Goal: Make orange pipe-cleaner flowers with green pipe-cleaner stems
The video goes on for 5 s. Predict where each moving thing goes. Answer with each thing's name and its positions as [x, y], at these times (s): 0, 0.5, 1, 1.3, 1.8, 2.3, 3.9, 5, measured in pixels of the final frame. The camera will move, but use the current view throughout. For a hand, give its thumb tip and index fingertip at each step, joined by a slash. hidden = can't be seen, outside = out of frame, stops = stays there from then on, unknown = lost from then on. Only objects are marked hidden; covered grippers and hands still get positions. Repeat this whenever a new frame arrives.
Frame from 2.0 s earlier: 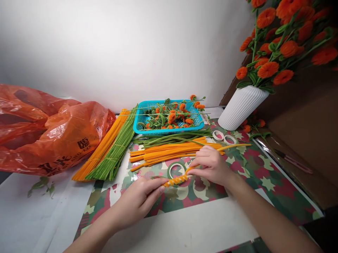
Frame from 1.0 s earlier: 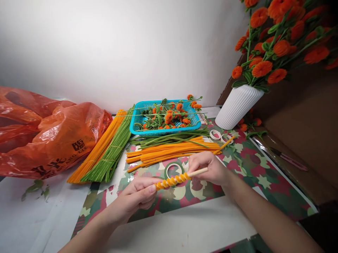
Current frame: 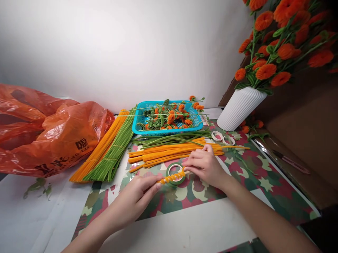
orange pipe cleaner: [176, 176] [175, 168] [179, 173] [180, 171] [182, 192] [177, 176] [176, 165] [180, 172]
wooden stick: [177, 176] [177, 166] [183, 170] [183, 168] [187, 192] [177, 176] [177, 165] [182, 171]
left hand: [162, 186]/[167, 191] [165, 176]/[163, 191] [164, 183]/[170, 189] [162, 184]/[171, 188] [165, 196]/[172, 208] [164, 184]/[167, 195] [158, 176]/[165, 181] [163, 182]/[172, 189]
right hand: [183, 166]/[183, 168] [188, 159]/[186, 163] [197, 165]/[190, 168] [194, 169]/[193, 167] [196, 188]/[194, 181] [189, 164]/[188, 170] [190, 159]/[197, 164] [195, 169]/[191, 165]

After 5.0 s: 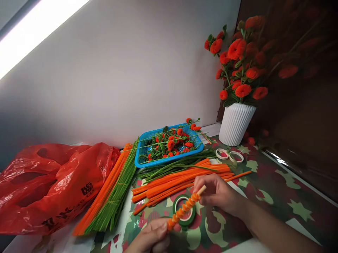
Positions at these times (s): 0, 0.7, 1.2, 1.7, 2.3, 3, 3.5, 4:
orange pipe cleaner: [185, 209] [189, 223] [188, 220] [186, 207] [185, 214] [186, 222] [187, 224] [185, 228]
wooden stick: [186, 207] [192, 221] [191, 217] [187, 206] [192, 205] [194, 210] [197, 215] [197, 221]
left hand: [168, 225]/[179, 233] [170, 234]/[181, 252] [173, 234]/outside [171, 223]/[179, 236] [178, 224]/[183, 234] [177, 232]/[180, 248] [178, 231]/[182, 252] [176, 233]/outside
right hand: [199, 204]/[196, 199] [205, 224]/[203, 216] [203, 212]/[200, 201] [198, 196]/[196, 196] [191, 213]/[190, 205] [193, 219]/[192, 218] [195, 231]/[187, 221] [192, 235]/[188, 230]

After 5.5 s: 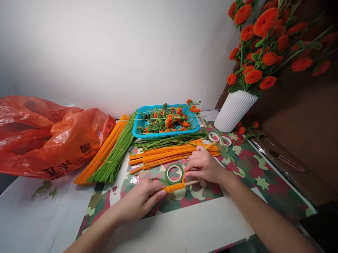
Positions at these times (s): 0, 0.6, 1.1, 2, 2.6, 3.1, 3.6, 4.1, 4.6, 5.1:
orange pipe cleaner: [175, 187] [171, 169] [174, 178] [171, 170] [172, 177] [168, 165] [172, 170] [173, 173] [174, 179] [173, 182]
wooden stick: [180, 186] [176, 166] [180, 175] [176, 166] [177, 175] [172, 162] [176, 167] [179, 169] [181, 174] [177, 180]
left hand: [166, 190]/[158, 205] [159, 175]/[156, 188] [162, 185]/[157, 200] [157, 176]/[158, 190] [159, 185]/[155, 200] [156, 172]/[155, 187] [160, 179]/[160, 193] [165, 181]/[162, 195] [163, 184]/[166, 199] [163, 189]/[159, 202]
right hand: [182, 174]/[187, 174] [181, 173]/[185, 175] [186, 171]/[187, 169] [186, 165]/[188, 166] [189, 162]/[188, 163] [190, 158]/[192, 164] [191, 159]/[187, 164] [187, 160]/[185, 161] [184, 177]/[180, 173] [183, 172]/[187, 173]

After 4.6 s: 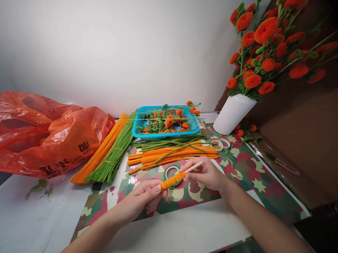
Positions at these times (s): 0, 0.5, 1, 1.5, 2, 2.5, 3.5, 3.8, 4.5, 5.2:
orange pipe cleaner: [173, 181] [172, 183] [172, 172] [173, 175] [175, 186] [172, 174] [174, 187] [171, 175] [169, 179] [171, 184]
wooden stick: [181, 176] [176, 181] [177, 168] [179, 171] [181, 184] [175, 172] [178, 186] [175, 173] [173, 176] [175, 184]
left hand: [162, 185]/[165, 200] [161, 190]/[157, 203] [162, 178]/[163, 191] [162, 182]/[162, 194] [164, 192]/[164, 204] [162, 181]/[159, 193] [162, 190]/[160, 204] [162, 182]/[159, 192] [164, 177]/[161, 192] [161, 184]/[145, 198]
right hand: [183, 178]/[179, 174] [182, 174]/[186, 174] [186, 165]/[182, 167] [188, 174]/[186, 170] [188, 181]/[187, 176] [182, 162]/[188, 167] [185, 180]/[187, 180] [183, 163]/[184, 166] [184, 165]/[183, 169] [182, 176]/[184, 178]

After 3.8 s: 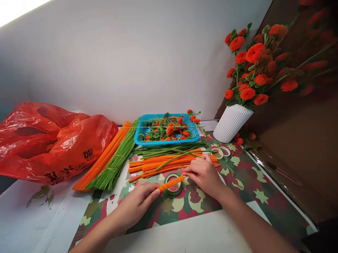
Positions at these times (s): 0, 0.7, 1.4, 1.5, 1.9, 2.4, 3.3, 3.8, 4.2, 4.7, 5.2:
orange pipe cleaner: [172, 183] [169, 188] [171, 193] [171, 194] [166, 174] [170, 192] [169, 176] [170, 176] [172, 179] [172, 183] [174, 195]
wooden stick: [175, 181] [174, 184] [175, 192] [175, 194] [169, 173] [174, 191] [172, 174] [173, 174] [175, 177] [176, 181] [178, 194]
left hand: [162, 190]/[159, 202] [165, 185]/[161, 201] [161, 193]/[145, 207] [160, 192]/[146, 206] [156, 178]/[144, 194] [158, 192]/[145, 203] [158, 182]/[151, 200] [158, 183]/[151, 200] [159, 184]/[150, 202] [163, 186]/[152, 203] [161, 196]/[151, 210]
right hand: [183, 171]/[184, 174] [184, 173]/[183, 177] [182, 185]/[184, 187] [182, 177]/[184, 181] [184, 173]/[185, 180] [181, 186]/[186, 188] [183, 169]/[181, 171] [182, 170]/[183, 171] [185, 174]/[190, 168] [181, 181]/[184, 174] [188, 192]/[184, 190]

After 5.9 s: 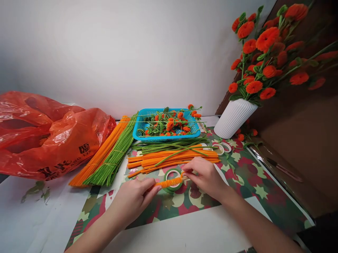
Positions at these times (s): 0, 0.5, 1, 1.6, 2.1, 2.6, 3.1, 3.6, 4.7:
orange pipe cleaner: [171, 182] [170, 177] [169, 174] [173, 195] [172, 197] [170, 184] [168, 176] [173, 189] [168, 177]
wooden stick: [174, 181] [172, 176] [171, 173] [177, 195] [177, 197] [173, 184] [171, 175] [176, 189] [171, 177]
left hand: [158, 186]/[148, 198] [159, 181]/[151, 195] [158, 177]/[149, 194] [158, 192]/[148, 205] [158, 194]/[148, 203] [157, 186]/[148, 196] [155, 180]/[148, 192] [160, 190]/[152, 196] [156, 181]/[148, 190]
right hand: [184, 170]/[182, 174] [187, 172]/[182, 180] [182, 173]/[190, 181] [191, 199]/[188, 187] [189, 198]/[188, 181] [186, 177]/[187, 175] [187, 171]/[187, 176] [189, 189]/[190, 174] [181, 175]/[181, 178]

